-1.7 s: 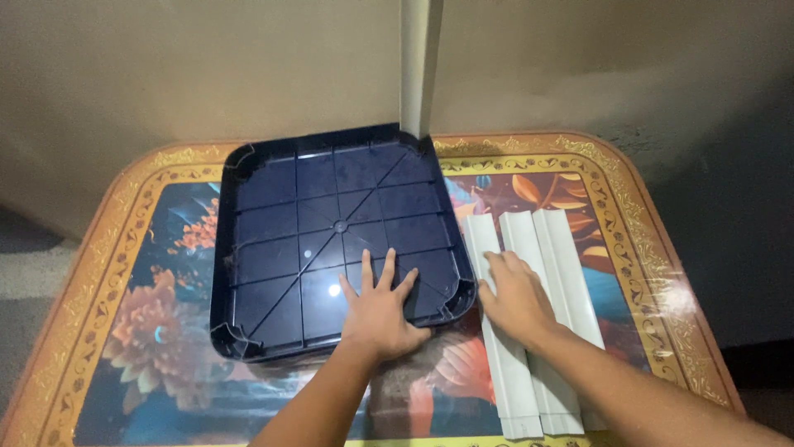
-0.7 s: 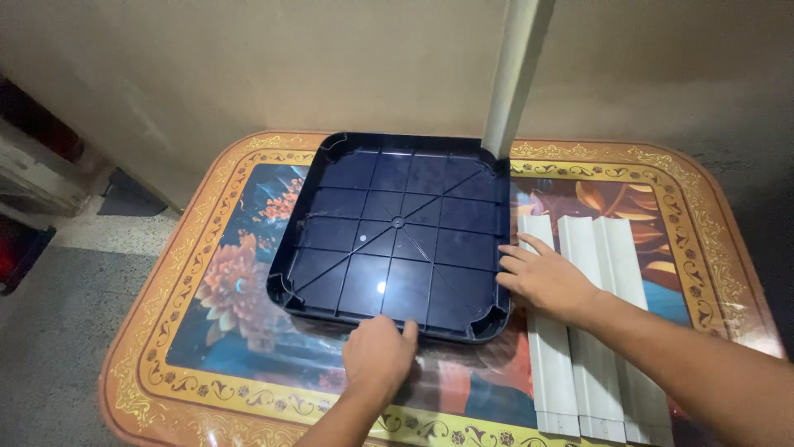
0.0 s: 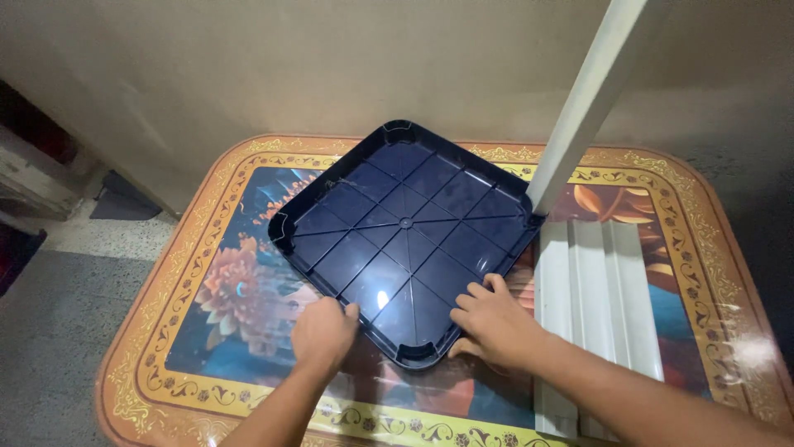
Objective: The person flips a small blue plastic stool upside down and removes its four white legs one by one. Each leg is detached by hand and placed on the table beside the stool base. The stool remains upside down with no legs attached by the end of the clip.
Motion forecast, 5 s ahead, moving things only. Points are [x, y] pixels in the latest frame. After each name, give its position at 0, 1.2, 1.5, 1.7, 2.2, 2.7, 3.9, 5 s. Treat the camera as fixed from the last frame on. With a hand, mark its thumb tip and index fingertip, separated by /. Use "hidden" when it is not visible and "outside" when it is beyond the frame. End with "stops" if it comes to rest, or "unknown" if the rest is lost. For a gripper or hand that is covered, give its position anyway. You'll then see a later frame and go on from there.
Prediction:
blue plastic stool seat: [406, 235] [381, 236] [384, 236] [379, 240] [378, 238] [376, 244] stops
white plastic stool leg: [593, 93] [593, 93] [593, 93] [593, 93] [546, 175] [553, 196] [566, 165] [555, 152]
left hand: [352, 305]/[338, 321] [323, 303]/[287, 294] [311, 316]/[278, 274] [304, 311]/[279, 269] [405, 338]/[396, 330] [396, 353]/[396, 305] [429, 362]/[432, 292] [449, 354]/[447, 288]
right hand: [456, 355]/[463, 324] [486, 299]/[480, 283] [481, 315]/[477, 304] [482, 339]/[476, 322] [512, 245]/[542, 198] [490, 284]/[504, 249] [489, 276]/[506, 259] [498, 262]/[518, 221]

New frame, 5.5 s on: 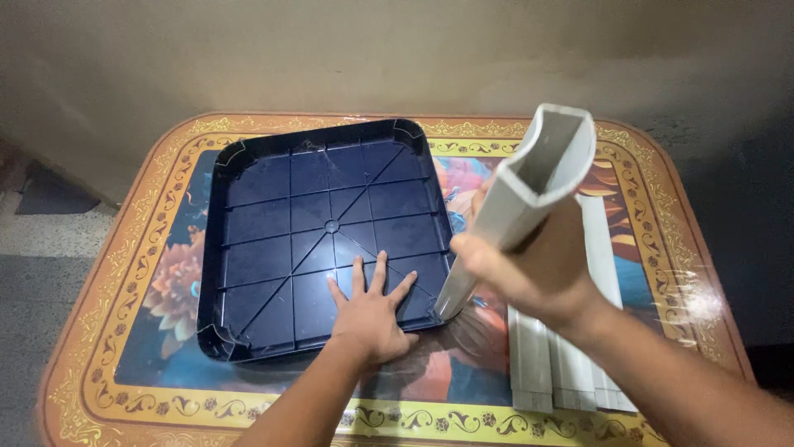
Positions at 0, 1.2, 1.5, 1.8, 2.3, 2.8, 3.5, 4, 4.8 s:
white plastic stool leg: [501, 217] [518, 209] [516, 204] [511, 202] [491, 219] [488, 220] [526, 190] [515, 194] [531, 171]
right hand: [457, 247]/[481, 215] [465, 240]/[488, 195] [465, 244]/[484, 206] [458, 240]/[479, 209] [446, 242]/[464, 209] [443, 241]/[464, 198] [462, 224]/[481, 181] [449, 256]/[467, 233] [456, 238]/[480, 204]

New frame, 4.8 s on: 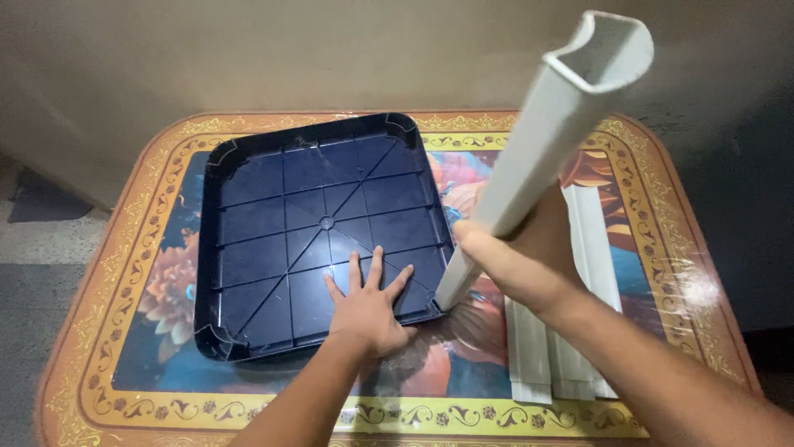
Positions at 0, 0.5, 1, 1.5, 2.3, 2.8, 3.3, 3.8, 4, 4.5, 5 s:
blue plastic stool seat: [326, 231] [326, 231] [330, 233] [329, 232] [329, 228] [334, 227] [347, 218] [347, 226] [337, 225] [328, 237] [334, 238]
white plastic stool leg: [525, 168] [493, 165] [530, 267] [510, 302] [488, 330] [488, 330] [488, 330] [488, 330] [488, 330] [488, 330] [495, 318]
left hand: [414, 337]/[409, 267] [415, 336]/[409, 267] [416, 338]/[408, 269] [412, 340]/[408, 271] [409, 344]/[411, 275] [356, 353]/[366, 296] [334, 322]/[297, 330] [275, 310]/[250, 312] [285, 316]/[244, 311] [219, 310]/[195, 294] [243, 312]/[198, 293]
right hand: [452, 236]/[475, 201] [455, 221]/[488, 155] [510, 217]/[502, 226] [494, 260]/[507, 262] [466, 268]/[433, 230] [454, 299]/[444, 275] [446, 293]/[441, 265] [408, 315]/[418, 296] [434, 277]/[447, 248] [463, 304]/[459, 286] [506, 358]/[467, 337]

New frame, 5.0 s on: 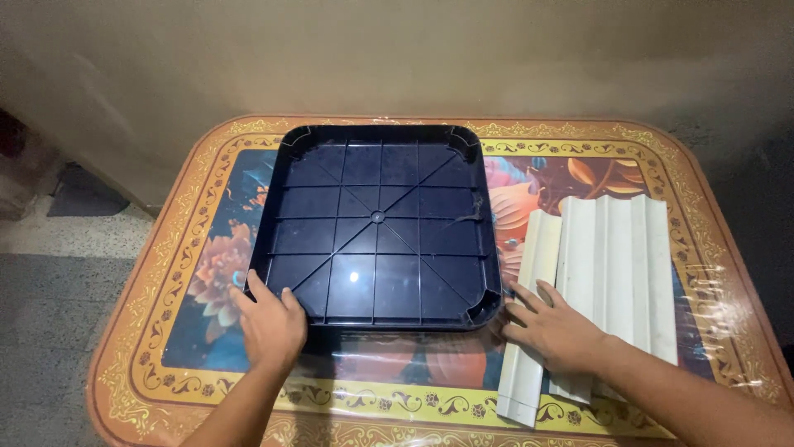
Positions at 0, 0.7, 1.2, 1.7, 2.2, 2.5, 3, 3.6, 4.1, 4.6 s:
white plastic stool leg: [531, 310] [489, 170] [476, 198] [524, 137] [539, 180] [513, 201] [547, 220] [581, 220] [563, 222] [553, 203]
left hand: [289, 290]/[248, 271] [498, 318]/[459, 243] [508, 291]/[497, 243] [499, 277]/[498, 244] [491, 297]/[498, 264] [461, 330]/[458, 310] [443, 355]/[438, 284] [425, 344]/[421, 276] stops
right hand: [539, 351]/[501, 328] [480, 213]/[516, 184] [459, 212]/[476, 148] [472, 224]/[511, 141] [466, 273]/[496, 223] [454, 287]/[479, 248] [467, 296]/[481, 274] [478, 287]/[494, 277] [467, 293]/[488, 279] [468, 297]/[484, 281]

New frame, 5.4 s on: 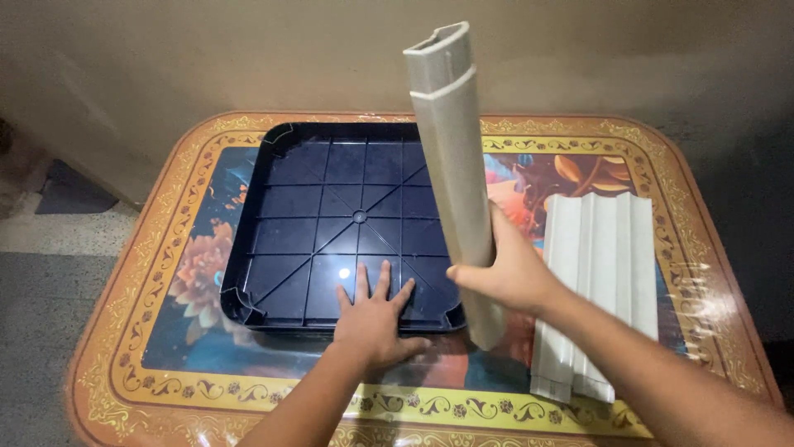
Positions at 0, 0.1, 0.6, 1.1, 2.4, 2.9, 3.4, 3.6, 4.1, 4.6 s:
white plastic stool leg: [458, 186] [458, 191] [468, 247] [464, 235] [445, 311] [455, 289] [554, 157] [540, 168] [512, 190] [517, 212]
left hand: [421, 350]/[407, 283] [431, 345]/[404, 297] [402, 317]/[412, 336] [335, 313]/[346, 332] [242, 242]/[224, 242] [248, 237]/[235, 244] [398, 309]/[378, 272] [399, 307]/[380, 269] [394, 310]/[383, 269] [393, 312]/[383, 270]
right hand: [454, 273]/[462, 208] [467, 263]/[467, 206] [494, 276]/[472, 239] [488, 268]/[473, 228] [468, 345]/[463, 304] [462, 330]/[454, 285] [480, 250]/[508, 207] [463, 262]/[491, 217] [452, 276]/[472, 240] [446, 293]/[465, 274]

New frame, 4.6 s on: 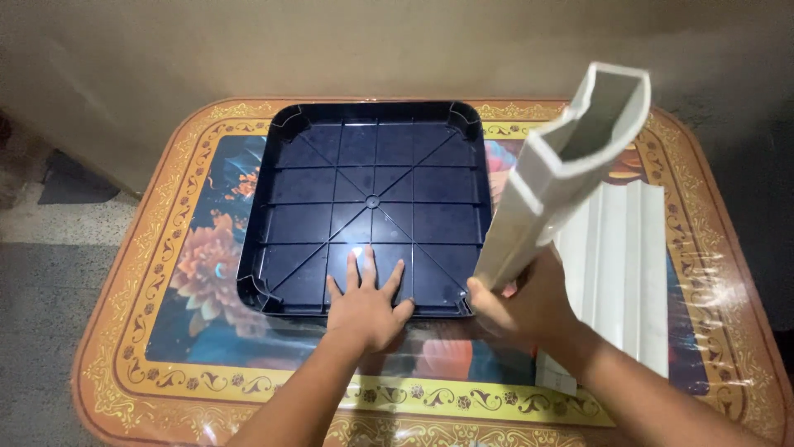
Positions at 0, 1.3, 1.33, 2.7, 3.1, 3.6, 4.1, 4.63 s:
white plastic stool leg: [540, 199] [492, 187] [495, 180] [472, 259] [490, 209] [658, 140] [605, 161] [557, 152]
left hand: [410, 303]/[398, 260] [410, 304]/[398, 260] [410, 303]/[398, 260] [426, 310]/[451, 287] [374, 224]/[380, 226] [429, 310]/[414, 271] unknown
right hand: [467, 282]/[486, 262] [459, 266]/[478, 218] [460, 262]/[480, 216] [516, 251]/[494, 198] [511, 251]/[513, 198] [559, 207]/[574, 188] [488, 256]/[503, 237] [472, 259]/[499, 233]

